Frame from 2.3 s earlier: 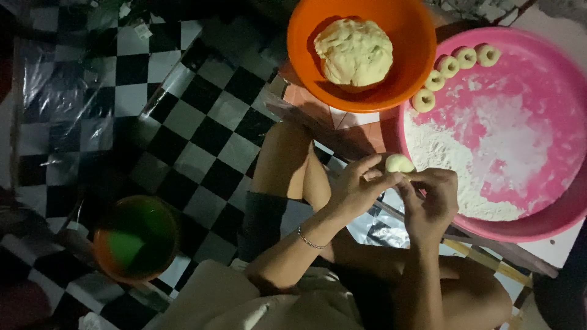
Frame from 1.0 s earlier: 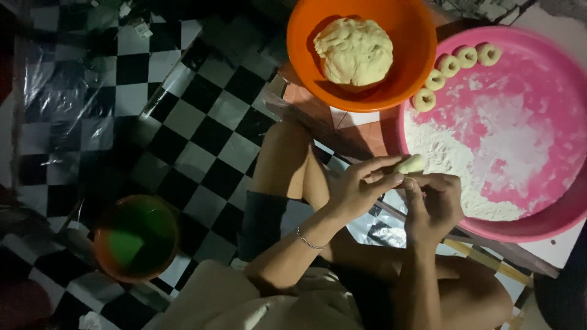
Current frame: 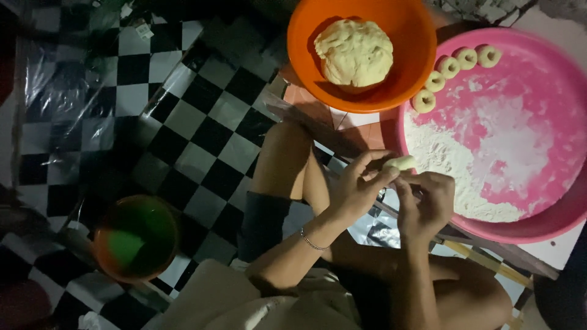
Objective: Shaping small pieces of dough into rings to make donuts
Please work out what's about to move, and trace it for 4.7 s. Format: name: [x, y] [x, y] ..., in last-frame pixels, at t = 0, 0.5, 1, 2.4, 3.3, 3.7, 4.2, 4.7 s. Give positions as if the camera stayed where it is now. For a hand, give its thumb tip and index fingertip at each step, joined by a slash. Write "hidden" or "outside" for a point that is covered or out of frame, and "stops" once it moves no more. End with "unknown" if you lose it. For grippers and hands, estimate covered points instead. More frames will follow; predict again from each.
left hand: [400, 171]/[395, 153] [400, 177]/[396, 158] [397, 170]/[394, 158] [399, 178]/[394, 157] [400, 175]/[393, 157] [413, 180]/[403, 159] [391, 164]/[383, 153] [391, 167]/[386, 154]
right hand: [400, 176]/[408, 176] [404, 180]/[407, 179] [394, 180]/[401, 175] [406, 181]/[412, 188] [405, 181]/[410, 182] [406, 180]/[408, 178] [390, 184]/[398, 179] [383, 187]/[396, 175]

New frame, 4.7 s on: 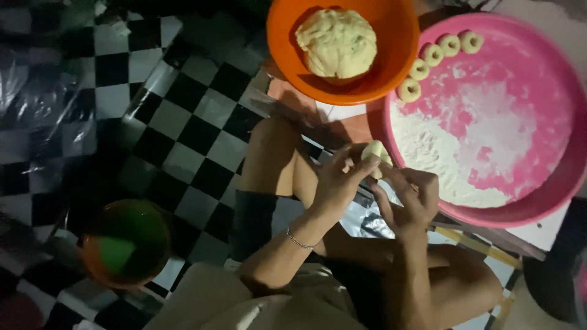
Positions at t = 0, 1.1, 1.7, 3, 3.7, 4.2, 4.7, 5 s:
small piece of pale dough: [376, 157] [391, 162] [386, 166] [381, 162] [384, 160] [382, 163] [389, 164] [381, 162]
left hand: [377, 161]/[372, 148] [394, 174]/[393, 152] [387, 171]/[383, 154] [388, 166]/[385, 154] [389, 171]/[384, 151] [392, 175]/[384, 153] [393, 180]/[382, 151] [383, 170]/[373, 149]
right hand: [370, 181]/[383, 168] [395, 173]/[401, 174] [382, 178]/[388, 174] [389, 173]/[390, 169] [396, 170]/[392, 171] [387, 179]/[396, 183] [397, 180]/[398, 178] [383, 183]/[392, 181]

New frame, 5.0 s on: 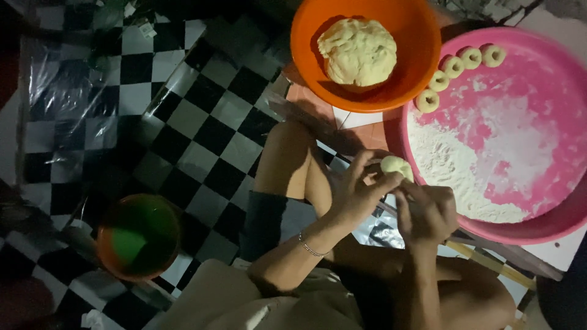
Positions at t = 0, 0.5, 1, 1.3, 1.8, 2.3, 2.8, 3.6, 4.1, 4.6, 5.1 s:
small piece of pale dough: [397, 168] [411, 176] [403, 170] [402, 174] [396, 170] [392, 170] [397, 170] [401, 180] [405, 179] [405, 183] [398, 191]
left hand: [399, 176]/[389, 154] [408, 186]/[408, 160] [415, 185]/[406, 157] [406, 181]/[402, 160] [403, 184]/[399, 158] [391, 164]/[390, 161] [406, 182]/[396, 158] [408, 187]/[409, 165] [409, 189]/[412, 165] [398, 185]/[407, 166] [401, 187]/[408, 175]
right hand: [398, 189]/[407, 188] [422, 181]/[444, 187] [399, 191]/[409, 187] [403, 184]/[417, 193] [394, 183]/[402, 178] [386, 187]/[399, 173] [404, 178]/[414, 175] [400, 189]/[412, 183] [408, 187]/[420, 180] [403, 189]/[414, 176] [412, 184]/[414, 178]

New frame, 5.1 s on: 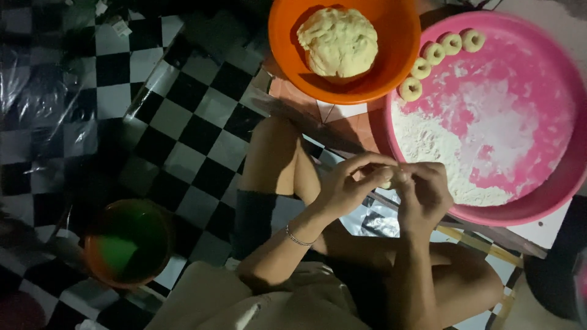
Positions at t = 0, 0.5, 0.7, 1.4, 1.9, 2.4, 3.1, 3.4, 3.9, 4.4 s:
small piece of pale dough: [386, 180] [388, 171] [386, 169] [399, 177] [387, 163] [387, 170] [381, 171] [382, 171] [390, 175] [383, 179]
left hand: [389, 175]/[395, 163] [386, 177]/[390, 155] [385, 172]/[389, 152] [394, 189]/[400, 160] [387, 172]/[381, 152] [388, 176]/[388, 149] [388, 176]/[387, 155] [380, 170]/[387, 158] [390, 178]/[393, 167] [385, 182]/[389, 165]
right hand: [399, 172]/[401, 166] [396, 177]/[400, 165] [388, 176]/[398, 163] [401, 180]/[397, 172] [384, 171]/[395, 152] [382, 175]/[396, 163] [382, 176]/[386, 163] [383, 175]/[390, 168] [396, 186]/[399, 175] [397, 183]/[396, 174]

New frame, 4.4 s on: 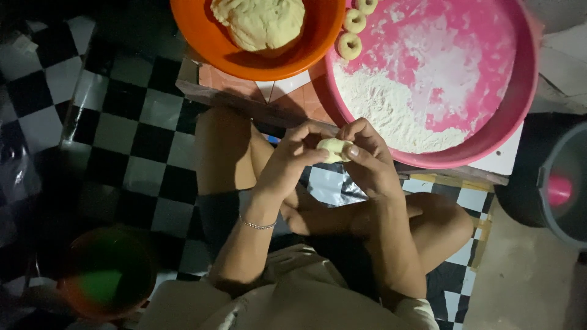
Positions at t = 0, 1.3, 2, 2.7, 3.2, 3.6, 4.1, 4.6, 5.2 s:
small piece of pale dough: [334, 149] [330, 143] [335, 144] [332, 139] [335, 144] [342, 133] [339, 139] [340, 139] [334, 148]
left hand: [334, 153]/[336, 133] [319, 139]/[315, 139] [331, 146]/[333, 141] [314, 131]/[313, 129] [325, 138]/[322, 137] [332, 138]/[329, 132] [335, 146]/[330, 116] [321, 138]/[326, 114] [319, 138]/[330, 122]
right hand: [348, 150]/[348, 140] [332, 154]/[336, 130] [337, 142]/[339, 128] [333, 148]/[340, 121] [340, 145]/[339, 120] [344, 133]/[348, 116] [348, 131]/[344, 119] [343, 142]/[339, 125] [340, 146]/[339, 134]

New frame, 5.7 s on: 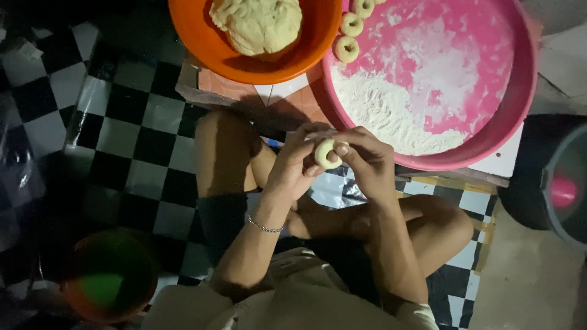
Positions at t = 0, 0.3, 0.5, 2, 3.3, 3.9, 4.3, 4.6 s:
small piece of pale dough: [328, 153] [331, 155] [333, 147] [341, 153] [334, 152] [331, 145] [324, 150] [328, 151]
left hand: [322, 138]/[326, 129] [323, 140]/[325, 129] [316, 130]/[322, 123] [330, 142]/[333, 140] [341, 162]/[331, 128] [324, 144]/[317, 115] [314, 147]/[319, 119] [317, 143]/[320, 115]
right hand: [336, 148]/[330, 138] [338, 150]/[331, 137] [343, 141]/[336, 122] [361, 131]/[338, 139] [349, 145]/[344, 143] [347, 143]/[337, 129] [341, 147]/[335, 133] [342, 145]/[333, 135]

